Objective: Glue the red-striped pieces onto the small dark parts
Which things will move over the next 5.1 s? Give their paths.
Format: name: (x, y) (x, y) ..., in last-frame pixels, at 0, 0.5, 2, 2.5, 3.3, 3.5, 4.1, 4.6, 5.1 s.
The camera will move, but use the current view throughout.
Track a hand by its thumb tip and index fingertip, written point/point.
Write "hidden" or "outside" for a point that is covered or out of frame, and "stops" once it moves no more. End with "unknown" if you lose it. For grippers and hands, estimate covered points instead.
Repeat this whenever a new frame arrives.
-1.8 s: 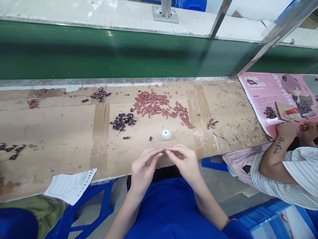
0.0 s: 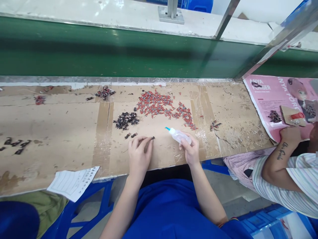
glue bottle with teal tip: (179, 137) (178, 141) (181, 140) (168, 139) stops
small dark part: (153, 138) (160, 143) (160, 143) (160, 143) (160, 149) (168, 153) (169, 156) (169, 155) (164, 157)
red-striped piece: hidden hidden hidden hidden (185, 137) (173, 152) (170, 155) (170, 155) (165, 156)
left hand: (152, 141)/(153, 138) (157, 146)/(158, 141) (157, 145)/(157, 141) (157, 145)/(158, 145) (157, 152)/(160, 150) (165, 156)/(167, 154) (167, 159)/(170, 156) (167, 158)/(170, 155) (162, 159)/(164, 157)
right hand: (178, 139)/(178, 134) (175, 140)/(175, 141) (179, 138)/(179, 139) (160, 148)/(168, 135) (186, 136)/(184, 136) (174, 152)/(173, 152) (170, 155)/(171, 155) (171, 155)/(170, 155) (164, 157)/(165, 154)

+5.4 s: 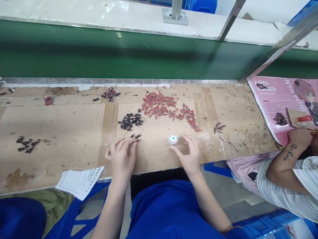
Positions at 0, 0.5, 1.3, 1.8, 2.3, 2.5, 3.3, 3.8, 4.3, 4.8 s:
glue bottle with teal tip: (173, 140) (180, 138) (187, 144) (182, 145) (182, 144) (181, 145) (184, 143) (176, 140) stops
small dark part: hidden hidden (164, 148) (164, 148) (164, 148) (164, 148) (164, 148) (161, 148) (158, 147) (166, 154)
left hand: (135, 142)/(136, 142) (128, 130)/(135, 131) (164, 149)/(164, 148) (162, 149)/(161, 146) (162, 149)/(161, 147) (162, 149)/(161, 147) (163, 149)/(162, 145) (159, 149)/(159, 148) (157, 149)/(157, 146) (165, 156)/(167, 154)
right hand: (172, 146)/(178, 136) (175, 143)/(175, 134) (184, 141)/(183, 143) (176, 145)/(177, 146) (177, 144)/(178, 145) (177, 144)/(177, 145) (177, 146)/(187, 142) (173, 147)/(179, 133) (198, 130)/(196, 132) (201, 134)/(196, 129)

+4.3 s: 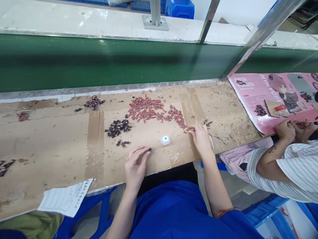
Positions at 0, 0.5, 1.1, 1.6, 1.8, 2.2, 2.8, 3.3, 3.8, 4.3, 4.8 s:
glue bottle with teal tip: (165, 140) (165, 140) (165, 140) (165, 140) (165, 140) (165, 140) (166, 139) (171, 137) (174, 140) (177, 143) (172, 146)
small dark part: (150, 149) (157, 155) (164, 157) (165, 159) (165, 159) (164, 160) (126, 145) hidden hidden hidden hidden
red-striped piece: (186, 129) (187, 132) (166, 156) (166, 158) (167, 158) (166, 160) (124, 144) hidden hidden hidden hidden
small dark part: hidden hidden hidden hidden hidden hidden hidden hidden (140, 135) (156, 150) (156, 151)
left hand: (148, 152)/(149, 149) (156, 157)/(158, 155) (164, 159)/(164, 157) (165, 163)/(165, 159) (164, 163)/(166, 159) (163, 163)/(164, 161) (124, 149)/(126, 148) (128, 130)/(132, 132) (138, 135)/(142, 135) (154, 151)/(155, 150) (153, 152)/(153, 150)
right hand: (188, 129)/(186, 130) (191, 131)/(186, 128) (166, 155)/(165, 155) (165, 158)/(165, 157) (165, 159)/(165, 157) (163, 160)/(165, 157) (163, 144)/(168, 133) (164, 142)/(167, 136) unknown

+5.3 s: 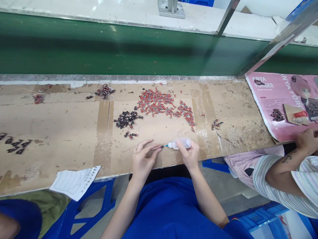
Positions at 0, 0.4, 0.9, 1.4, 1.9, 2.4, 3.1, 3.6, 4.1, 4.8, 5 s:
glue bottle with teal tip: (180, 143) (179, 144) (185, 140) (170, 135) (170, 135) (170, 135) (170, 135) (170, 135) (170, 135) (180, 132) (180, 132)
small dark part: (162, 147) (162, 147) (161, 146) (159, 147) (157, 145) (166, 150) (170, 154) (170, 157) (136, 139) hidden hidden
red-striped piece: hidden hidden hidden hidden (192, 130) (180, 147) (171, 153) (171, 156) (135, 138) hidden hidden
left hand: (159, 147)/(160, 146) (159, 147)/(159, 146) (160, 148)/(160, 144) (157, 148)/(158, 147) (156, 148)/(156, 145) (165, 153)/(166, 150) (169, 157)/(171, 154) (170, 159)/(170, 157) (137, 143)/(139, 141) (131, 121)/(136, 125) (140, 128)/(145, 128)
right hand: (177, 141)/(177, 146) (175, 143)/(176, 147) (179, 142)/(184, 138) (168, 141)/(174, 132) (193, 132)/(190, 131) (181, 145)/(179, 147) (172, 152)/(171, 155) (170, 155)/(171, 156) (171, 141)/(175, 133) (171, 136)/(175, 131) (176, 136)/(177, 128)

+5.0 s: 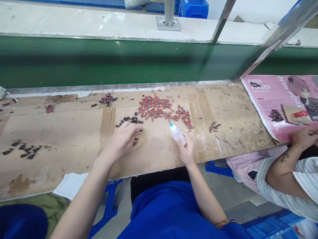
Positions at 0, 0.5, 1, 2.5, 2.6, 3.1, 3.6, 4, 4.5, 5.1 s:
glue bottle with teal tip: (177, 135) (184, 141) (179, 144) (172, 141) (173, 141) (176, 141) stops
small dark part: (141, 130) (163, 147) (163, 147) (163, 147) (163, 148) (157, 146) (163, 151) (167, 156) (168, 158) (164, 160)
red-striped piece: hidden hidden hidden hidden hidden (188, 130) (184, 148) (170, 155) (169, 157) (166, 159)
left hand: (140, 132)/(145, 132) (161, 150)/(164, 147) (161, 149)/(162, 145) (161, 148)/(162, 146) (160, 149)/(162, 148) (156, 147)/(156, 146) (161, 154)/(162, 152) (165, 159)/(168, 156) (166, 161)/(169, 159) (164, 161)/(165, 159)
right hand: (175, 139)/(176, 132) (183, 139)/(182, 140) (176, 143)/(177, 145) (169, 144)/(179, 141) (168, 144)/(177, 140) (192, 132)/(187, 131) (187, 147)/(182, 148) (172, 156)/(169, 155) (168, 159)/(168, 156) (164, 162)/(165, 156)

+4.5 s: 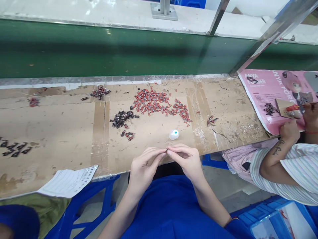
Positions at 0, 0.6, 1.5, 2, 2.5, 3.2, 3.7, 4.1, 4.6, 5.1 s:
glue bottle with teal tip: (174, 135) (174, 135) (180, 134) (188, 136) (178, 138) (177, 138) (178, 138) (170, 133) (161, 132) (162, 131)
small dark part: hidden hidden hidden (160, 140) (159, 141) (160, 141) (160, 141) (158, 140) (156, 144) (155, 145)
left hand: (164, 154)/(167, 152) (162, 155)/(163, 153) (140, 117)/(143, 118) (157, 142)/(162, 142) (158, 143)/(159, 139) (157, 142)/(158, 140) (157, 142)/(158, 140) (157, 142)/(158, 139) (155, 144)/(155, 144) (154, 146)/(155, 145)
right hand: (167, 153)/(166, 149) (163, 155)/(163, 149) (175, 139)/(176, 129) (186, 135)/(185, 132) (175, 136)/(176, 140) (174, 136)/(175, 140) (176, 136)/(177, 139) (164, 136)/(173, 130) (160, 138)/(163, 126) (187, 125)/(187, 125)

